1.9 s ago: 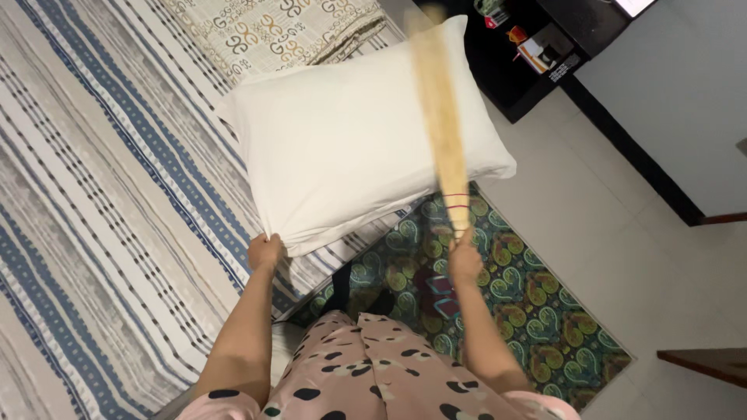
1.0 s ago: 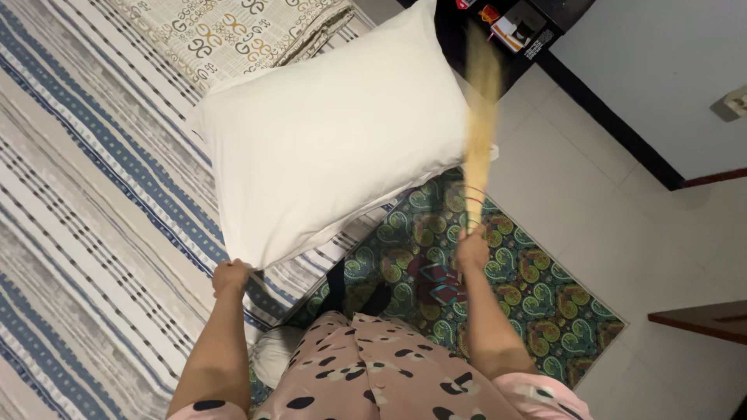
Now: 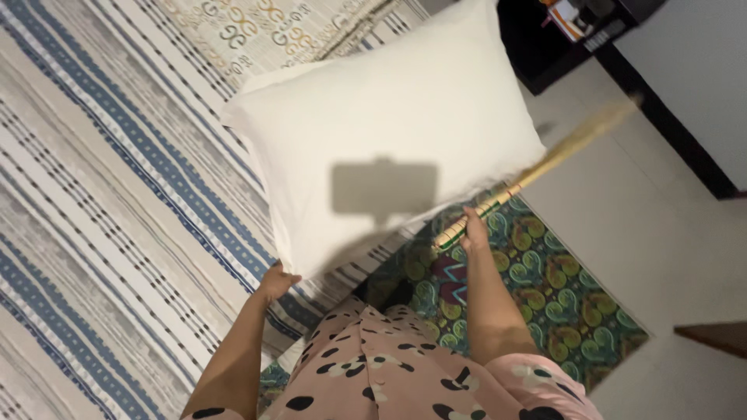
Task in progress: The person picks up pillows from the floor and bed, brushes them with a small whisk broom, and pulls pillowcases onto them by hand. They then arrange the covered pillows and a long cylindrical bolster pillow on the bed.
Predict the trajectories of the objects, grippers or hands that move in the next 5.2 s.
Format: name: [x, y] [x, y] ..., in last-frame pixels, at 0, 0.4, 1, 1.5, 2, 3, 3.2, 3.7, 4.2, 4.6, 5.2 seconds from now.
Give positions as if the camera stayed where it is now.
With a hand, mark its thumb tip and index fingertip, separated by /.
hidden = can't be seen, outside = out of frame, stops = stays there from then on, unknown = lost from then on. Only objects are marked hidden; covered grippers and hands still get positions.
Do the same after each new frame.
white rectangular pillow: [385, 134] [386, 135] [409, 117] [407, 164] [384, 125] [378, 134] [379, 132] [374, 127] [379, 131] [378, 134] [384, 131]
straw whisk broom: [531, 175] [489, 188] [589, 122] outside [404, 96] [537, 143] [595, 101] [423, 131] [571, 93] [387, 5] outside
left hand: [302, 275]/[292, 269] [301, 280]/[296, 278] [249, 206]/[253, 201] [55, 84]/[85, 89] [295, 206]/[295, 203] [347, 214]/[335, 177] [346, 212]/[333, 176] [346, 213]/[334, 175] [348, 222]/[338, 179] [356, 217]/[337, 181] [363, 209]/[337, 181]
right hand: [464, 204]/[467, 206] [448, 197]/[442, 195] [506, 126]/[504, 120] outside [416, 178]/[432, 169] [511, 231]/[530, 235] [530, 189]/[541, 194] [460, 235]/[481, 230] [518, 200]/[538, 210] [437, 69]/[453, 54] [369, 60]/[387, 44]

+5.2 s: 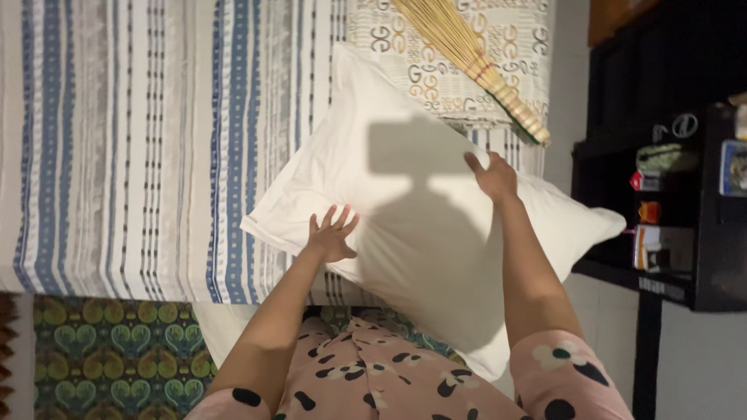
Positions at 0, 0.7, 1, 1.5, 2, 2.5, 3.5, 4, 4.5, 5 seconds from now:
white rectangular pillow: [426, 216] [447, 213] [370, 198] [148, 282] [49, 284] outside outside outside outside outside
left hand: [355, 258]/[356, 217] [335, 276]/[331, 242] [265, 362]/[263, 290] outside outside outside unknown
right hand: [465, 155]/[491, 152] [448, 189]/[473, 195] [319, 261]/[363, 261] outside outside outside outside outside outside outside

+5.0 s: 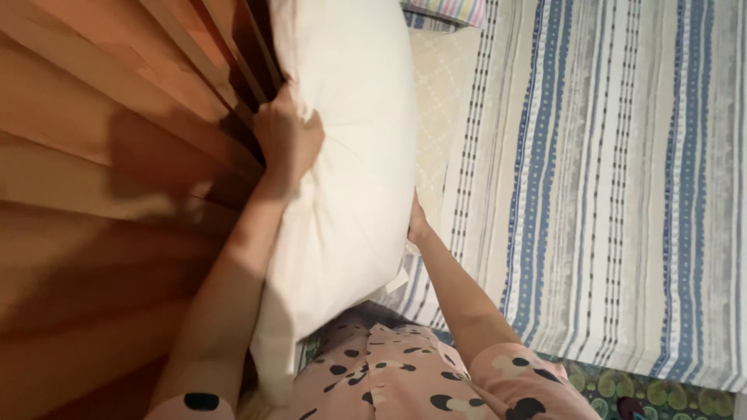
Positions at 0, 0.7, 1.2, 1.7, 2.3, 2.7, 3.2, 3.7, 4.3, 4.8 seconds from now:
white rectangular pillow: [344, 157] [385, 120] [375, 118] [373, 108] [356, 181] [356, 181] [356, 181] [356, 181] [356, 181] hidden
left hand: [316, 110]/[301, 82] [302, 111]/[290, 98] [294, 146]/[288, 152] [338, 137]/[304, 120] [455, 278]/[458, 238] [488, 379]/[502, 346] [519, 418]/[538, 394] [531, 408]/[541, 387] [513, 388]/[515, 369] [487, 383]/[489, 366]
right hand: [411, 185]/[389, 186] [470, 152]/[472, 163] [461, 175]/[463, 186] [458, 210]/[458, 217] [465, 334]/[462, 335] outside outside outside outside outside

